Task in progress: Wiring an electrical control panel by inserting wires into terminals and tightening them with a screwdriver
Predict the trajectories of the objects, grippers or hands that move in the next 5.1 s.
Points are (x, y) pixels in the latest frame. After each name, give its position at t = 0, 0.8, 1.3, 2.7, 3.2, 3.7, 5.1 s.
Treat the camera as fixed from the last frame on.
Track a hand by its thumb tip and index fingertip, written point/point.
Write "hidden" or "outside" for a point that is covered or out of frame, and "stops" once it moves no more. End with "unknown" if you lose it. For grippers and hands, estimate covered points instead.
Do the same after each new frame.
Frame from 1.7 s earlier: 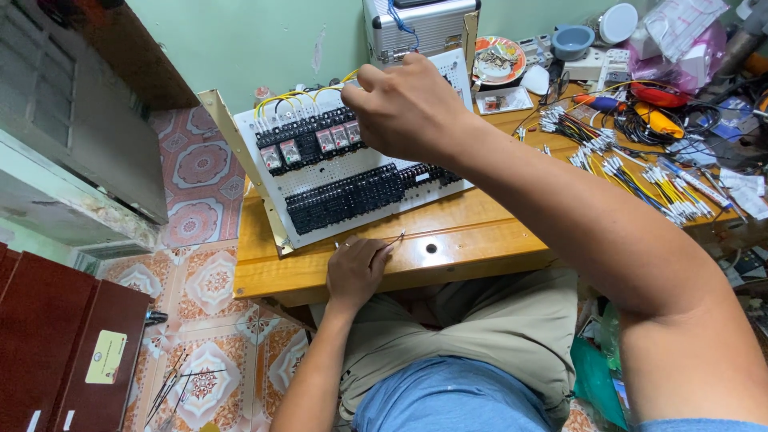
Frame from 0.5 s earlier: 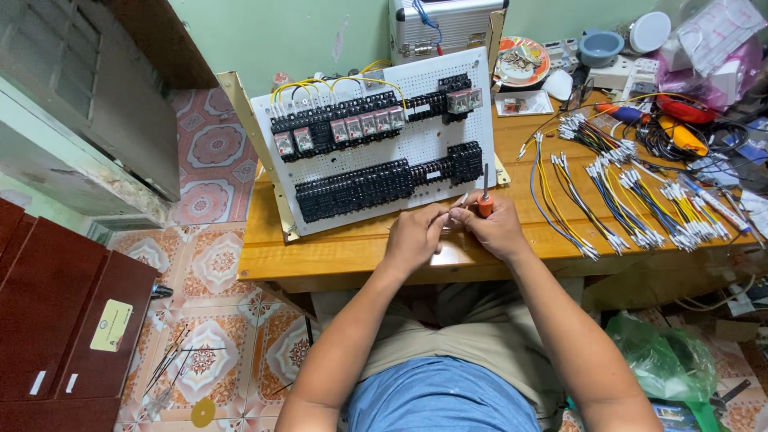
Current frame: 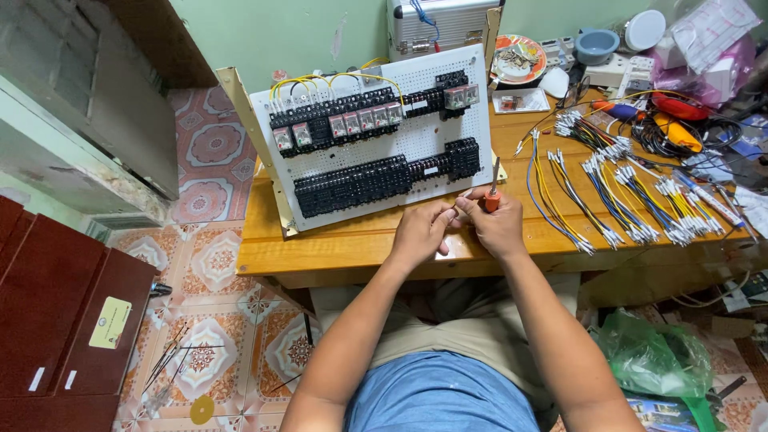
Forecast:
orange and blue screwdriver: (492, 199) (520, 192) (517, 198) (497, 202) (497, 205) (507, 202) (532, 240)
short black wire with white ends: (454, 208) (451, 204) (449, 198) (448, 208) (460, 207) (465, 207) (479, 230)
left hand: (452, 211)/(461, 217) (430, 225)/(434, 213) (421, 208)/(428, 201) (438, 211)/(437, 209) (451, 209)/(450, 207) (453, 211)/(452, 211) (452, 227)/(451, 226)
right hand: (452, 201)/(459, 199) (484, 183)/(490, 188) (480, 191)/(486, 194) (460, 203)/(462, 197) (457, 206)/(459, 200) (466, 204)/(466, 199) (505, 237)/(510, 235)

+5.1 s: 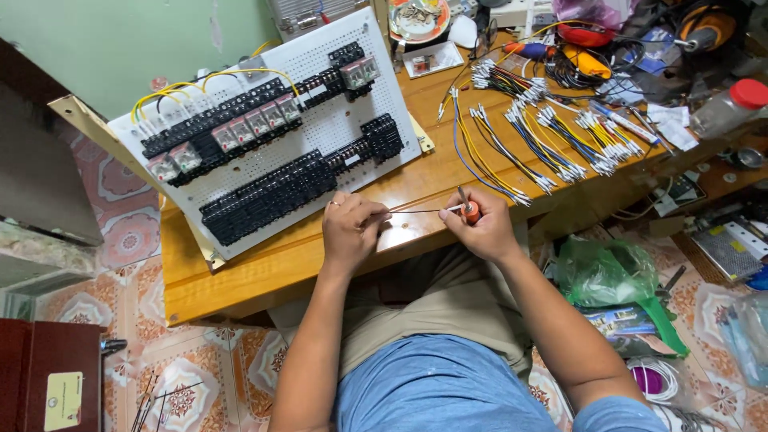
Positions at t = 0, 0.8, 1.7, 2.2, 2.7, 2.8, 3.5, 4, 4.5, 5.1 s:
orange and blue screwdriver: (470, 209) (479, 225) (629, 147) (638, 151) (660, 158) (659, 159) (651, 162) stops
left hand: (389, 214)/(388, 214) (393, 217)/(388, 215) (400, 219)/(391, 195) (399, 218)/(392, 207) stops
right hand: (444, 212)/(448, 209) (468, 224)/(466, 225) (595, 148)/(604, 163) (607, 150)/(612, 156) (625, 159)/(631, 165) (625, 159)/(632, 166) (616, 163)/(623, 170) (617, 165)/(622, 167) (619, 161)/(624, 168) (621, 157)/(640, 182)

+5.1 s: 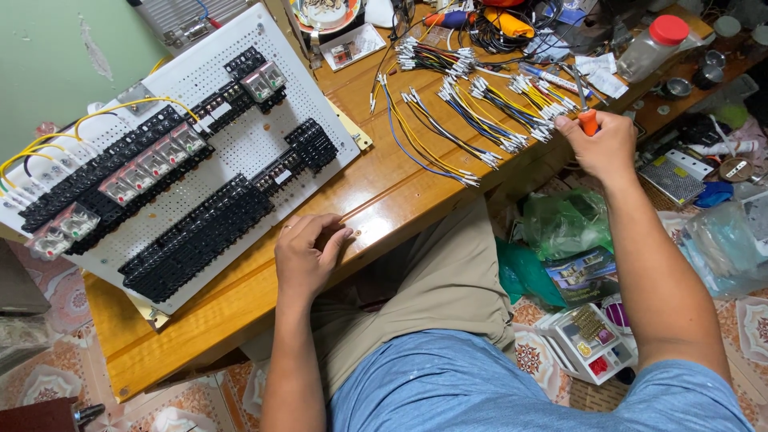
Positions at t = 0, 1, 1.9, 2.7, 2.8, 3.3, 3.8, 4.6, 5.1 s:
orange and blue screwdriver: (588, 119) (573, 111) (11, 222) outside outside hidden hidden hidden hidden
short yellow wire with white ends: (24, 152) hidden (40, 139) (41, 136) (46, 133) hidden hidden outside outside
left hand: (350, 229)/(340, 222) (319, 227)/(317, 218) (22, 156)/(20, 148) (43, 161)/(15, 153) (46, 159)/(19, 147) (25, 170)/(28, 152) (5, 163)/(10, 152) outside outside
right hand: (557, 118)/(579, 139) (566, 129)/(588, 104) (22, 227)/(2, 212) outside outside outside (25, 229)/outside outside outside

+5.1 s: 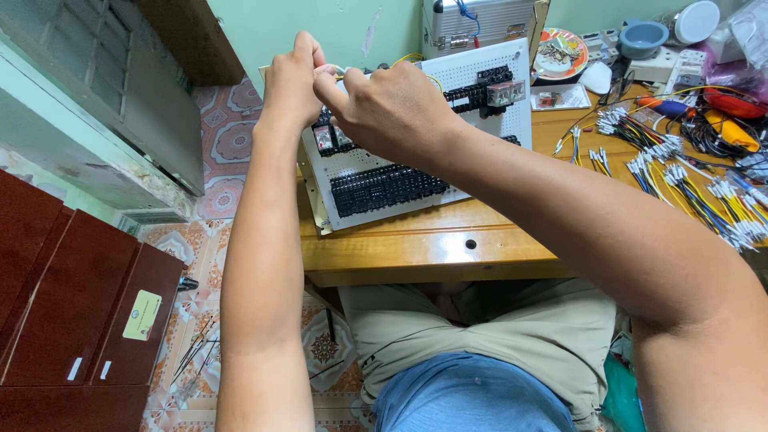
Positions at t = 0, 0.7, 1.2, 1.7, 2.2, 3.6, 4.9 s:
short yellow wire with white ends: (324, 68) (326, 63) (325, 58) (322, 61) (323, 59) (322, 51) (319, 46)
left hand: (328, 70)/(316, 67) (326, 64)/(312, 63) (325, 59)/(311, 60) (323, 62)/(309, 60) (323, 60)/(310, 61) (323, 54)/(307, 52) (323, 48)/(309, 55)
right hand: (340, 97)/(328, 75) (344, 115)/(330, 79) (345, 106)/(319, 80) (325, 103)/(323, 91) (326, 114)/(316, 108) (328, 114)/(304, 108) (318, 115)/(308, 116)

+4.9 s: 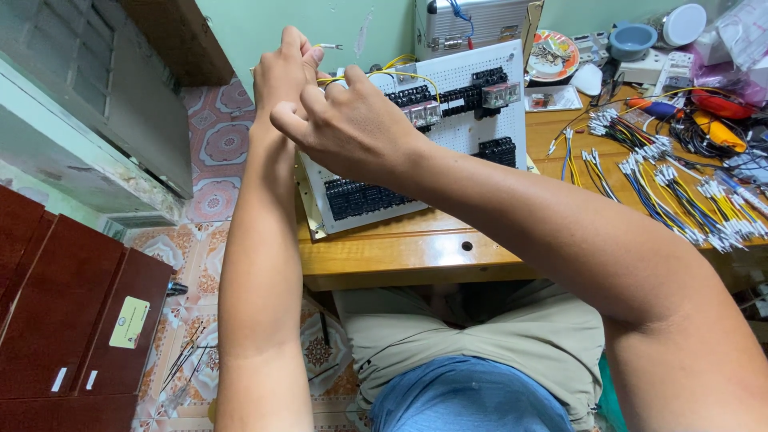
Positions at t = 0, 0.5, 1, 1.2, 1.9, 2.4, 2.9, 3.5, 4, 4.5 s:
orange and blue screwdriver: hidden hidden hidden (342, 111) (537, 179) (531, 226) (520, 226) (523, 214) (510, 205) (513, 205)
short yellow wire with white ends: (313, 47) (314, 48) (314, 47) (313, 45) (381, 74) (469, 214) (465, 228) (480, 223) (481, 214) (482, 217)
left hand: (317, 49)/(304, 56) (317, 51)/(304, 56) (316, 50)/(303, 56) (317, 47)/(306, 54) (388, 78)/(385, 90) (476, 199)/(473, 201) (478, 219)/(471, 197) (475, 218)/(458, 220) (474, 214)/(468, 210) (473, 216)/(471, 211)
right hand: (315, 117)/(305, 118) (318, 117)/(300, 120) (325, 113)/(317, 119) (337, 109)/(356, 105) (516, 197)/(521, 191) (496, 226)/(490, 207) (491, 224)/(491, 215) (497, 219)/(498, 211) (490, 214)/(494, 210) (493, 212)/(497, 210)

